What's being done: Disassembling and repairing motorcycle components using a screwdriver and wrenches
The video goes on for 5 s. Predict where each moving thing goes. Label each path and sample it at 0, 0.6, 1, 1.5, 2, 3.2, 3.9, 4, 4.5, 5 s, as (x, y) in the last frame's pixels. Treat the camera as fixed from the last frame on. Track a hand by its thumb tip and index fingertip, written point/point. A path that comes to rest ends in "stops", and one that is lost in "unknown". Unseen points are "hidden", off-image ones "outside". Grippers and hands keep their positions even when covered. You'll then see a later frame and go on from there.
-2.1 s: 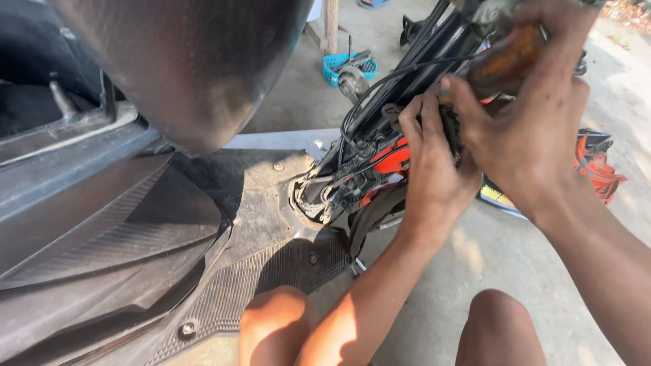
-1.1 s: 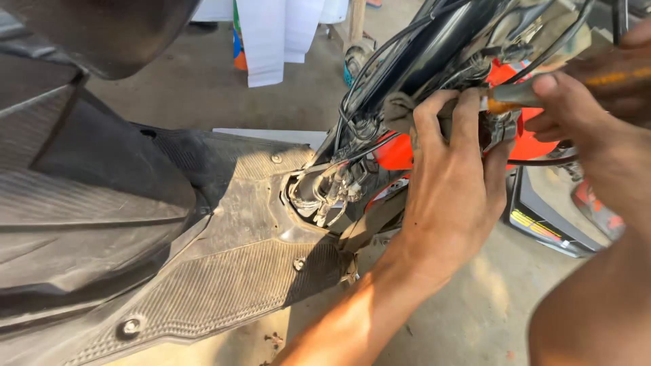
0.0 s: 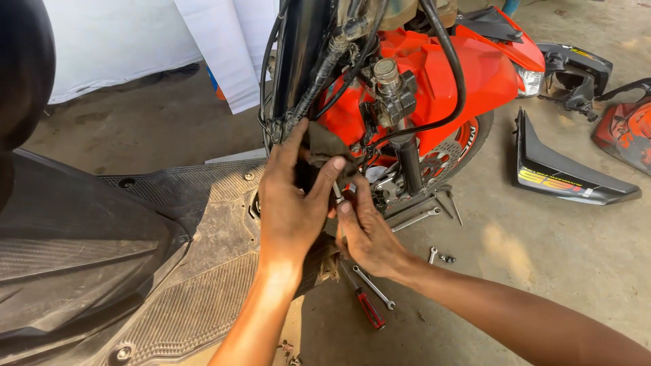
amber-handled screwdriver: (341, 203) (351, 188) (344, 211) (352, 221) (339, 200) (333, 195) (332, 193) (331, 197) (334, 189) (338, 187)
dark olive cleaning rag: (323, 155) (348, 139) (342, 132) (358, 104) (363, 96) (359, 96) (365, 85) (363, 87) (358, 89) (357, 86)
left hand: (341, 165)/(307, 124) (333, 143)/(343, 117) (355, 156)/(349, 143) (359, 128)/(351, 108) (351, 116)/(358, 95) (331, 83)/(324, 77) (338, 79)/(325, 78) (338, 77)/(325, 74) (329, 80)/(323, 75) (331, 83)/(321, 68)
right hand: (342, 208)/(344, 180) (353, 191)/(334, 189) (360, 177)/(349, 159) (369, 156)/(353, 150) (366, 112)/(349, 109) (343, 118)/(332, 148) (349, 103)/(328, 126) (348, 110)/(325, 140) (349, 109)/(340, 144) (348, 104)/(339, 139)

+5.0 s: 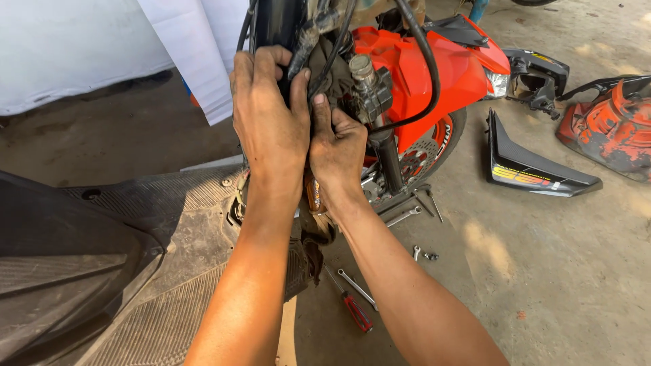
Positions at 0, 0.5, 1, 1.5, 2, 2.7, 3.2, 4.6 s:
amber-handled screwdriver: (315, 188) (317, 187) (306, 211) (346, 249) hidden hidden hidden (280, 271)
dark olive cleaning rag: (328, 81) (327, 83) (315, 130) (297, 187) (273, 179) (253, 200) (242, 202) (243, 210)
left hand: (299, 80)/(286, 64) (298, 87)/(282, 75) (299, 85)/(281, 71) (255, 182)/(218, 127) (214, 175)/(216, 142) (223, 169)/(194, 155) (210, 164)/(206, 135) (217, 162)/(208, 132)
right hand: (320, 101)/(313, 138) (324, 107)/(314, 140) (328, 122)/(315, 162) (301, 180)/(298, 176) (285, 191)/(287, 198) (270, 224)/(265, 211) (265, 247)/(249, 211) (247, 229)/(239, 233)

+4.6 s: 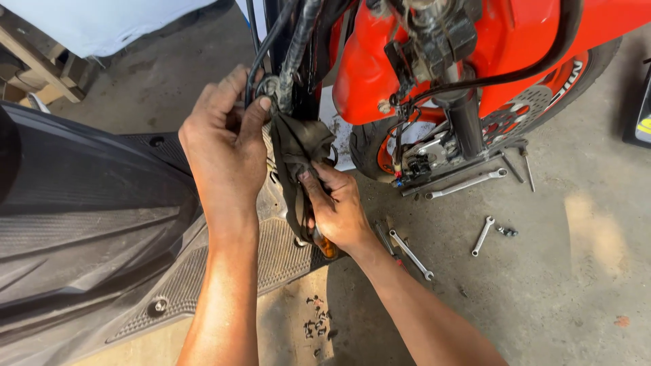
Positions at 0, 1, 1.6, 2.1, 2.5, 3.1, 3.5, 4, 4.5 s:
amber-handled screwdriver: (321, 236) (309, 260) (321, 198) (423, 249) (458, 266) (436, 269) stops
dark olive cleaning rag: (298, 158) (294, 165) (297, 177) (336, 238) (380, 274) (403, 227) (329, 172) (310, 170) (314, 187)
left hand: (264, 104)/(252, 67) (271, 101)/(274, 66) (255, 137)/(249, 135) (392, 199)/(388, 194) (412, 263)/(406, 261) (380, 188)/(385, 189) (317, 145)/(302, 140) (285, 128)/(279, 122) (278, 127)/(273, 106)
right hand: (302, 179)/(293, 182) (298, 180)/(282, 182) (314, 191)/(307, 186) (411, 206)/(405, 217) (450, 272)/(445, 257) (406, 195)/(408, 190) (334, 118)/(332, 118) (300, 98)/(301, 92) (291, 120)/(291, 96)

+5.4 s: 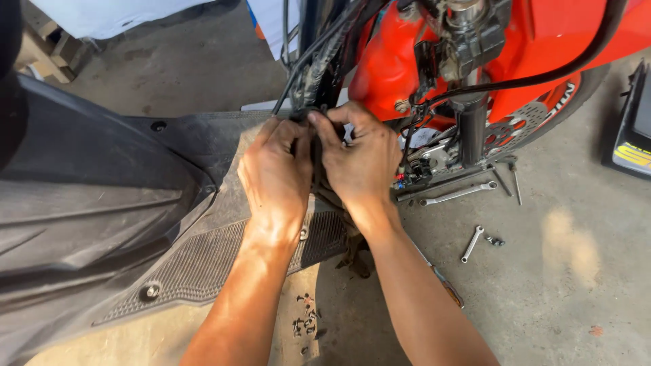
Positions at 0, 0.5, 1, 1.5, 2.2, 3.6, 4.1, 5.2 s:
dark olive cleaning rag: (318, 168) (306, 120) (295, 136) (322, 159) (349, 206) (337, 186) (319, 169) (326, 176)
left hand: (305, 134)/(309, 140) (284, 110)/(286, 106) (303, 147)/(295, 128) (313, 122)/(309, 108) (322, 118)/(304, 86) (309, 133)/(301, 114) (296, 133)/(298, 126) (310, 118)/(309, 107)
right hand: (315, 118)/(326, 120) (306, 123)/(312, 108) (307, 122)/(307, 115) (317, 103)/(320, 94) (318, 107)/(320, 98) (320, 111)/(316, 102) (327, 138)/(326, 121) (337, 124)/(327, 114)

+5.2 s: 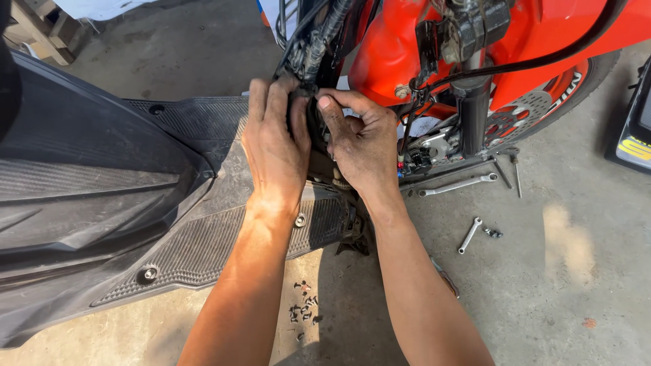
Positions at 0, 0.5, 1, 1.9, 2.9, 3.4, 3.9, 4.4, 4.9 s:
dark olive cleaning rag: (318, 158) (318, 156) (316, 154) (311, 164) (374, 127) (320, 117) (332, 120) (358, 170) (350, 177)
left hand: (302, 97)/(301, 85) (298, 95)/(301, 81) (296, 86)/(303, 77) (275, 124)/(271, 110) (309, 123)/(307, 124) (307, 127)/(302, 129) (312, 115)/(315, 115) (342, 172)/(325, 168) (325, 168)/(333, 157)
right hand: (330, 104)/(320, 94) (331, 107)/(323, 98) (330, 110)/(323, 101) (322, 152)/(320, 156) (422, 79)/(421, 88) (310, 131)/(295, 115) (330, 128)/(329, 106) (363, 162)/(361, 149) (335, 174)/(354, 167)

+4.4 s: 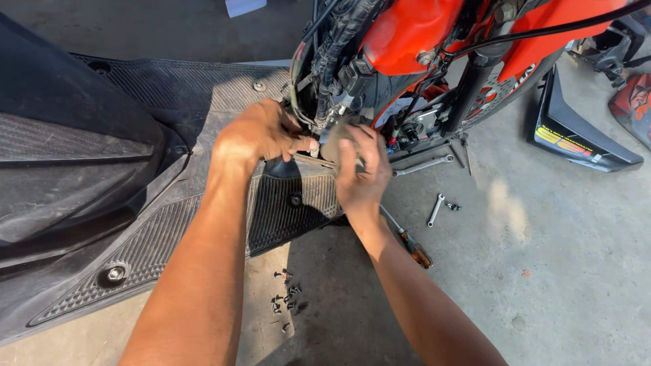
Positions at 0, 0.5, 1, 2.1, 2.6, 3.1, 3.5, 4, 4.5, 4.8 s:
dark olive cleaning rag: (341, 144) (325, 154) (327, 156) (320, 154) (311, 159) (314, 171) (311, 171) (308, 164) (304, 169) (303, 166)
left hand: (316, 149)/(296, 146) (294, 147)/(301, 137) (295, 141)/(301, 135) (300, 142)/(297, 140) (303, 149)/(310, 137) (308, 148)/(306, 142) (293, 157)/(295, 146) (289, 152)/(301, 142) (291, 152)/(306, 140) (296, 153)/(305, 143)
right hand: (346, 136)/(344, 122) (310, 152)/(329, 144) (316, 153)/(325, 166) (305, 150)/(313, 165) (310, 153)/(313, 158) (314, 166)/(320, 157) (314, 160)/(321, 164) (309, 164)/(317, 147) (311, 158)/(309, 149) (308, 160)/(308, 147)

